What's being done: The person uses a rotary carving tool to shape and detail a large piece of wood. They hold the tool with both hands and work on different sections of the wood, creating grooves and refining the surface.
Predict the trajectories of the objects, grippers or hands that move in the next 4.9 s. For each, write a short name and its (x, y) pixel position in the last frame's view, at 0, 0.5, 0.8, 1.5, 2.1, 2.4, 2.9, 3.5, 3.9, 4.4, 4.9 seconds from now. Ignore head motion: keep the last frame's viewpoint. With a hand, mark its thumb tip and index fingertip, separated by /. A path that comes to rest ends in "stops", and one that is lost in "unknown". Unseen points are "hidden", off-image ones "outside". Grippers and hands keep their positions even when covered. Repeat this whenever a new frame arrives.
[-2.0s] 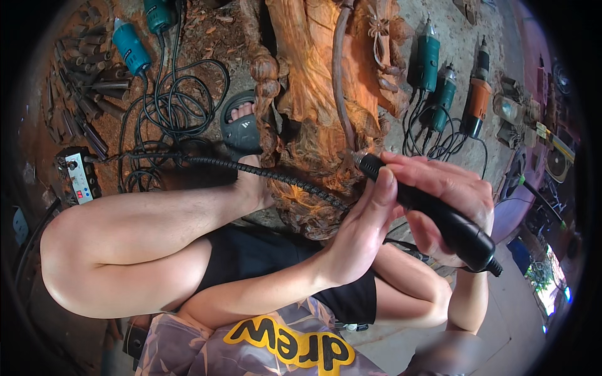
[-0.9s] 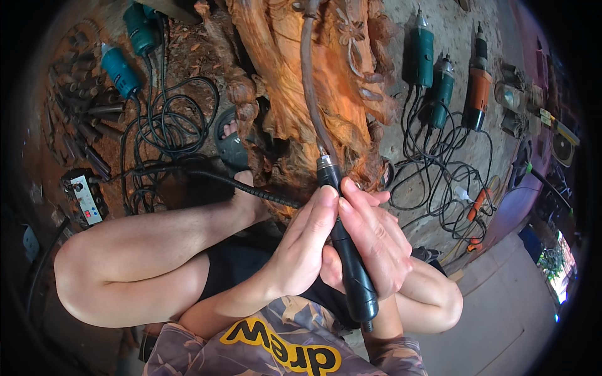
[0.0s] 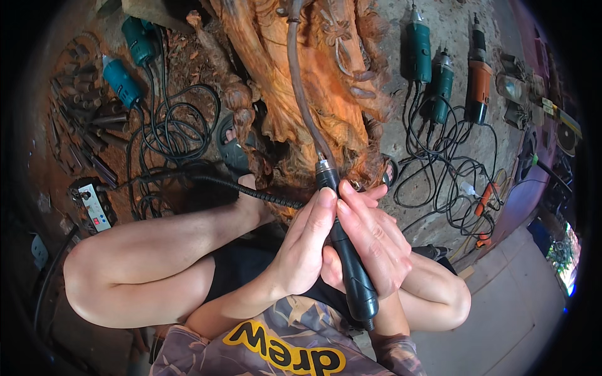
black rotary carving tool: (344, 247) (415, 236) (423, 200) (419, 192) (416, 206) (393, 250) (379, 244) (381, 252) (399, 238) (394, 248) (364, 265)
left hand: (319, 191)/(367, 191) (394, 208)/(419, 193) (376, 166)/(417, 147) (365, 159)/(410, 138) (365, 173)/(411, 156) (348, 197)/(413, 187) (341, 187)/(392, 171) (344, 202)/(396, 193) (368, 202)/(407, 186) (351, 209)/(393, 201) (345, 220)/(383, 215)
right hand: (319, 242)/(339, 202) (414, 273)/(404, 203) (418, 227)/(402, 162) (405, 211)/(386, 152) (402, 236)/(388, 176) (369, 260)/(378, 209) (363, 233)/(357, 196) (359, 257)/(366, 210) (379, 262)/(387, 203) (374, 250)/(371, 214) (340, 271)/(363, 227)

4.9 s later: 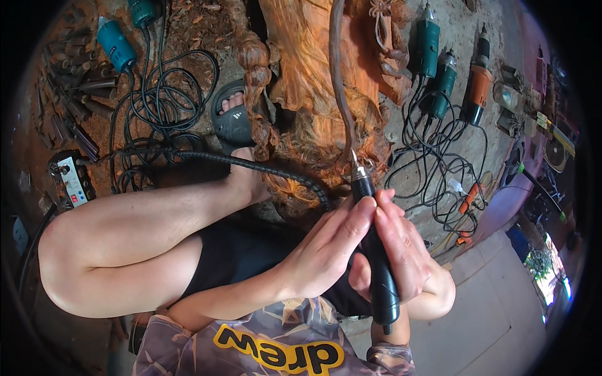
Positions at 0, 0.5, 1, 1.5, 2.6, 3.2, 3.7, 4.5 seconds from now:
black rotary carving tool: (374, 248) (366, 251) (361, 252) (384, 251) (391, 230) (349, 257) (345, 253) (375, 231)
left hand: (359, 198)/(388, 198) (347, 202)/(379, 200) (342, 204)/(372, 204) (363, 215)/(385, 224) (368, 196)/(394, 187) (335, 205)/(381, 211) (329, 198)/(368, 208) (382, 167)/(398, 183)
right hand: (352, 254)/(377, 207) (347, 242)/(364, 204) (342, 243)/(358, 205) (373, 277)/(379, 220) (378, 233)/(381, 197) (334, 246)/(351, 219) (328, 241)/(347, 212) (347, 241)/(390, 193)

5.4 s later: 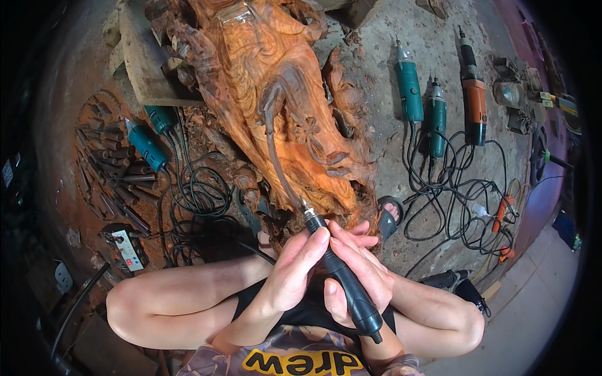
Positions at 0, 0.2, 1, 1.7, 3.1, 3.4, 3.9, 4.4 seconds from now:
black rotary carving tool: (339, 270) (337, 270) (335, 265) (332, 258) (326, 264) (308, 250) (304, 237) (312, 236)
left hand: (317, 226)/(357, 227) (314, 225)/(356, 226) (310, 220)/(356, 216) (303, 214)/(356, 214) (307, 218)/(354, 222) (286, 197)/(347, 203) (281, 183)/(343, 198) (285, 184)/(342, 190)
right hand: (324, 282)/(335, 237) (322, 279)/(333, 237) (318, 278)/(330, 232) (314, 280)/(327, 226) (303, 283)/(325, 229) (285, 259)/(309, 212) (280, 247)/(307, 195) (287, 256)/(316, 192)

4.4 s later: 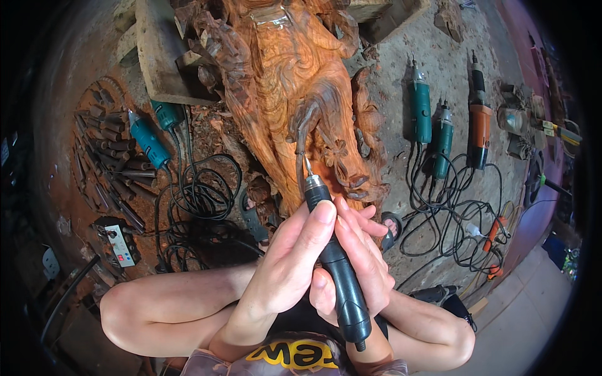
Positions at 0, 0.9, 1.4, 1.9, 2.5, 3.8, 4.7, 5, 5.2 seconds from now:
black rotary carving tool: (335, 258) (336, 261) (335, 270) (334, 271) (334, 274) (333, 274) (353, 268) (350, 267) (349, 265)
left hand: (315, 207)/(364, 214) (319, 212)/(363, 222) (320, 214)/(361, 226) (320, 214)/(360, 229) (319, 220)/(360, 233) (313, 224)/(363, 241) (335, 222)/(372, 232) (324, 232)/(366, 223) (319, 224)/(363, 219)
right hand: (308, 275)/(341, 215) (311, 281)/(341, 222) (306, 287)/(341, 225) (311, 287)/(338, 229) (307, 289)/(338, 232) (309, 283)/(333, 240) (338, 294)/(353, 230) (340, 288)/(349, 235) (335, 282)/(347, 228)

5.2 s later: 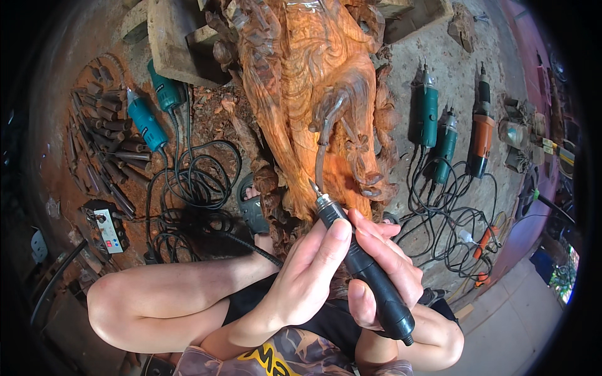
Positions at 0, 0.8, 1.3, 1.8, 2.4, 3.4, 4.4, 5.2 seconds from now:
black rotary carving tool: (361, 264) (421, 226) (401, 229) (405, 217) (409, 224) (384, 227) (381, 335) (390, 282)
left hand: (333, 220)/(373, 218) (378, 205)/(414, 185) (361, 202)/(401, 189) (362, 186)/(407, 180) (375, 183)/(417, 177) (366, 210)/(389, 192) (384, 313)/(404, 309) (365, 253)/(395, 235)
right hand: (348, 281)/(362, 226) (448, 251)/(410, 200) (413, 252)/(387, 198) (422, 241)/(391, 186) (406, 272)/(413, 190) (386, 252)/(390, 206) (362, 367)/(389, 323) (369, 308)/(379, 255)

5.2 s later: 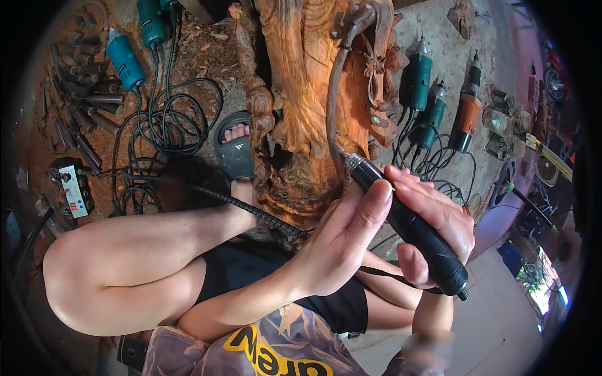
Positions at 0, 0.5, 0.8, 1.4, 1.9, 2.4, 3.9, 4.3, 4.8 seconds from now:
black rotary carving tool: (406, 221) (405, 218) (403, 229) (405, 220) (401, 236) (423, 199) (347, 267) (340, 245) (340, 249)
left hand: (380, 185)/(402, 175) (372, 178)/(397, 176) (363, 191)/(396, 185) (368, 179)/(396, 170) (363, 200)/(389, 193) (384, 176)/(404, 167) (336, 222)/(375, 222) (321, 208)/(366, 213) (324, 206)/(361, 212)
right hand: (390, 249)/(396, 187) (392, 241)/(391, 185) (392, 250)/(389, 197) (390, 253)/(391, 183) (391, 255)/(387, 204) (430, 219)/(405, 171) (333, 270)/(341, 245) (326, 239)/(340, 216) (325, 240)/(342, 214)

